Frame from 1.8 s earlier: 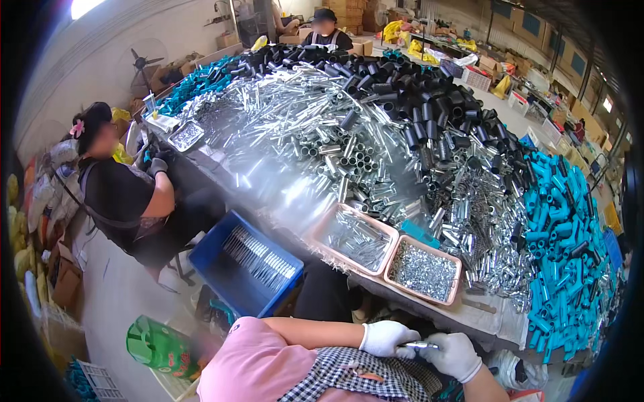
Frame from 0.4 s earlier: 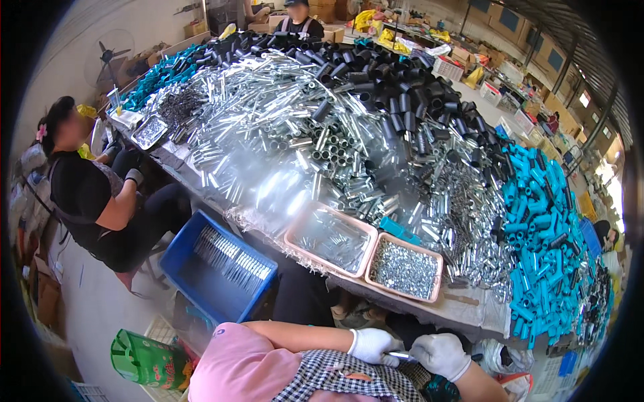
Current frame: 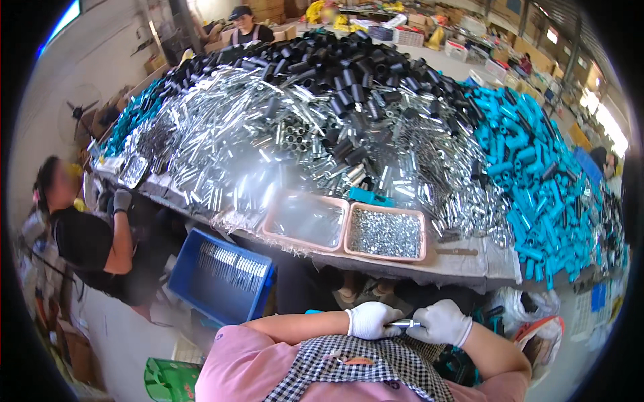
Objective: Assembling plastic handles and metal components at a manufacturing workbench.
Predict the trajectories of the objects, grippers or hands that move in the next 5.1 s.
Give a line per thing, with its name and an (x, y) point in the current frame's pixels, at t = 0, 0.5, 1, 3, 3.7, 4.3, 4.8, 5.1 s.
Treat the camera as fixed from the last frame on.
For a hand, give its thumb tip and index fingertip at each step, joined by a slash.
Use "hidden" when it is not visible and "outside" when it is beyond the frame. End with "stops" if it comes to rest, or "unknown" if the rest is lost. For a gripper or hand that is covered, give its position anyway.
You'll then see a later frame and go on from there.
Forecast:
assembled teal and black handle with metal tip: (404, 324) (383, 292) (399, 304) (392, 322) (491, 329) hidden hidden hidden
left hand: (397, 332)/(400, 322) (336, 241)/(345, 251) (394, 294)/(401, 303) (386, 270)/(394, 276) (399, 328)/(402, 326) (417, 328)/(414, 326) (399, 276)/(400, 276) (344, 206)/(338, 191)
right hand: (408, 332)/(424, 326) (395, 332)/(396, 289) (399, 302)/(397, 305) (406, 345)/(402, 325) (486, 326)/(487, 331) (474, 321)/(483, 316) (476, 297)/(482, 289) (408, 274)/(409, 264)

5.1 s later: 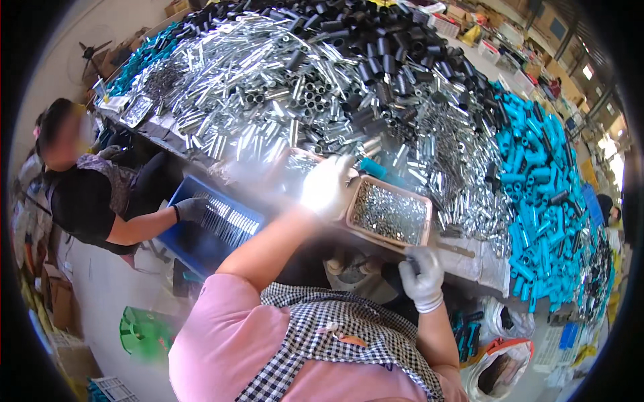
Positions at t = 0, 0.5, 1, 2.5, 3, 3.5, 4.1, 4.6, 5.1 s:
silver metal tube assembly: hidden hidden (412, 236) (431, 266) (427, 271) (425, 280) (375, 285) (358, 286) (353, 266)
left hand: (355, 177)/(352, 160) (362, 183)/(369, 171) (339, 94)/(343, 90) (396, 191)/(396, 179) (409, 166)/(418, 157) (396, 244)/(407, 229) (367, 301)/(371, 283) (353, 294)/(346, 288) (328, 259)/(326, 229)
right hand: (406, 262)/(410, 252) (400, 211)/(380, 205) (409, 230)/(406, 223) (435, 273)/(441, 267) (435, 283)/(425, 271) (424, 291)/(429, 283) (374, 290)/(380, 266) (363, 294)/(356, 268) (354, 276)/(354, 265)

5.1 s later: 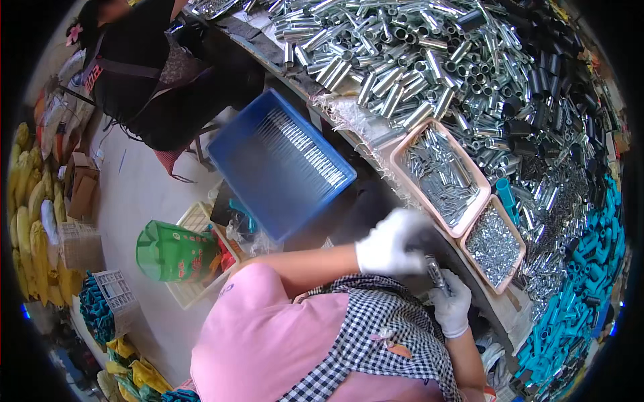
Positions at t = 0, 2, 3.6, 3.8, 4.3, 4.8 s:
silver metal tube assembly: (437, 276) (433, 280) (462, 310) (460, 309) (458, 306) (457, 313)
thin metal rod: hidden hidden (442, 240) (447, 250) (453, 267) (453, 282)
left hand: (422, 265)/(431, 228) (309, 171)/(310, 167) (440, 206)/(451, 205) (446, 223)/(453, 222) (453, 250)/(456, 248) (459, 276)/(454, 281)
right hand: (434, 289)/(437, 276) (426, 295)/(434, 280) (455, 322)/(467, 313) (454, 321)/(466, 314) (451, 317)/(462, 309) (452, 324)/(459, 317)

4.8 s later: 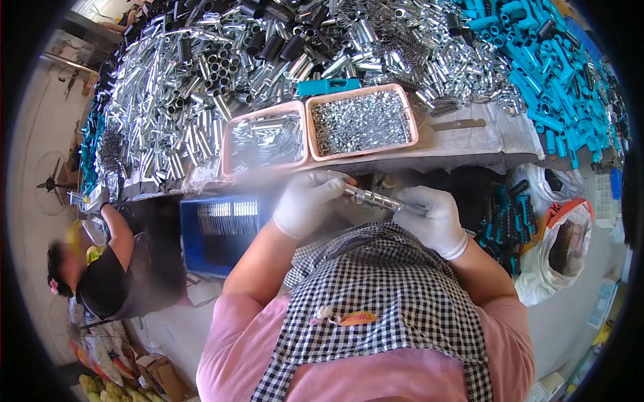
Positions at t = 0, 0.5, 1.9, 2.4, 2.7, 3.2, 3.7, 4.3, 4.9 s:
silver metal tube assembly: (388, 203) (385, 197) (403, 187) (394, 207) (396, 219) (356, 206) (365, 194) hidden hidden
slotted teal plastic sleeve: (328, 86) (328, 86) (325, 81) (335, 191) (359, 216) (361, 209) (368, 195) (377, 208) (381, 205)
left hand: (340, 180)/(351, 185) (343, 179)/(356, 180) (321, 89)/(313, 51) (313, 200)/(315, 173) (340, 230)/(343, 208) (342, 211)/(344, 188) (277, 139)/(277, 128) (361, 212)/(360, 207) (370, 225)/(372, 183)
right hand: (398, 215)/(399, 203) (392, 215)/(395, 188) (405, 205)/(409, 191) (399, 220)/(403, 201) (385, 237)/(392, 213) (364, 226)/(366, 203) (371, 214)/(382, 197) (372, 221)/(381, 198) (395, 225)/(393, 188)

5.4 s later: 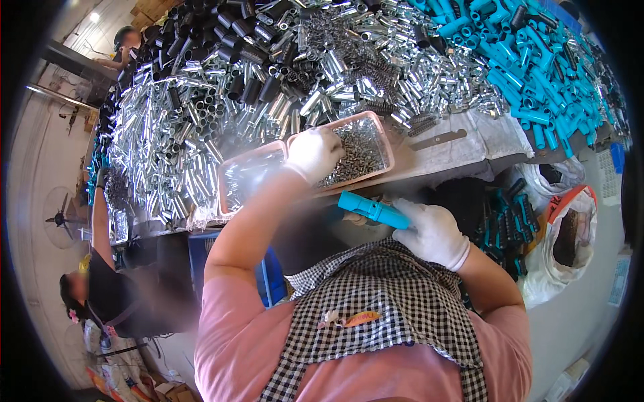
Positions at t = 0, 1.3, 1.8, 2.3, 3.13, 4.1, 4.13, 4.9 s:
silver metal tube assembly: hidden hidden (406, 231) (403, 246) hidden (407, 252) (404, 253) hidden
slotted teal plastic sleeve: (374, 210) (384, 191) (382, 185) (375, 211) (376, 221) (372, 220) (374, 226) (375, 258)
black plastic sleeve: hidden hidden hidden hidden hidden (342, 181) (351, 198) (379, 213)
left hand: (339, 154)/(334, 151) (339, 176)/(331, 147) (322, 156)/(319, 153) (358, 210)/(353, 203) (358, 233)/(358, 212) (328, 179)/(335, 162) (338, 194)/(343, 176) (390, 223)/(395, 216)
right hand: (396, 235)/(396, 202) (399, 224)/(393, 183) (397, 212)/(386, 183) (386, 221)/(366, 203) (387, 242)/(383, 197) (395, 217)/(367, 212) (388, 220)/(363, 216) (427, 128)/(422, 122)

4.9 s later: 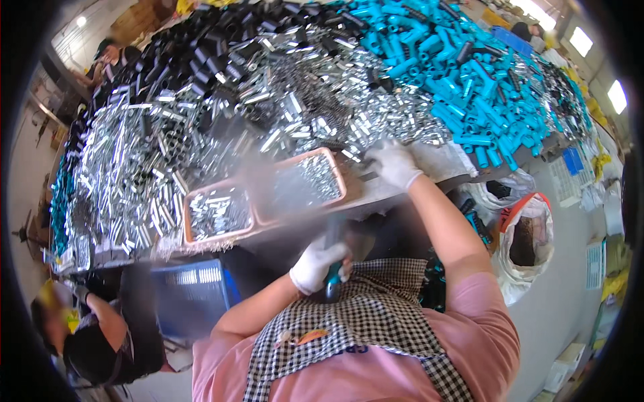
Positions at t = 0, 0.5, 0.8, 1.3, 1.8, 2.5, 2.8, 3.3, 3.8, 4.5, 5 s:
silver metal tube assembly: hidden hidden hidden hidden hidden (255, 260) (273, 301) (236, 236) hidden hidden (225, 180)
slotted teal plastic sleeve: (333, 280) hidden hidden hidden hidden hidden (293, 297) hidden hidden hidden hidden
black plastic sleeve: (333, 240) (342, 235) (343, 214) (330, 216) (313, 232) (331, 254) (327, 284) (305, 227) (309, 283) (297, 241) (290, 231)
teal pistol-grip handle: hidden hidden hidden hidden (406, 161) (380, 243) (368, 258) (354, 251) (347, 255) (337, 240) (335, 271)
left hand: (344, 248)/(348, 242) (333, 241)/(326, 226) (346, 228)/(333, 217) (338, 230)/(324, 222) (328, 246)/(309, 227) (309, 260)/(309, 249) (317, 309)/(315, 304) (287, 229)/(280, 222) (300, 308)/(297, 300) (286, 246)/(281, 237) (276, 205)/(279, 201)
right hand: (374, 164)/(369, 159) (361, 232)/(361, 222) (368, 215)/(349, 191) (438, 88)/(441, 74) (421, 136)/(404, 144) (376, 259)/(359, 242) (366, 278)/(358, 278) (342, 225)/(327, 231) (341, 290)/(351, 267) (337, 251)/(314, 234) (332, 233)/(292, 259)

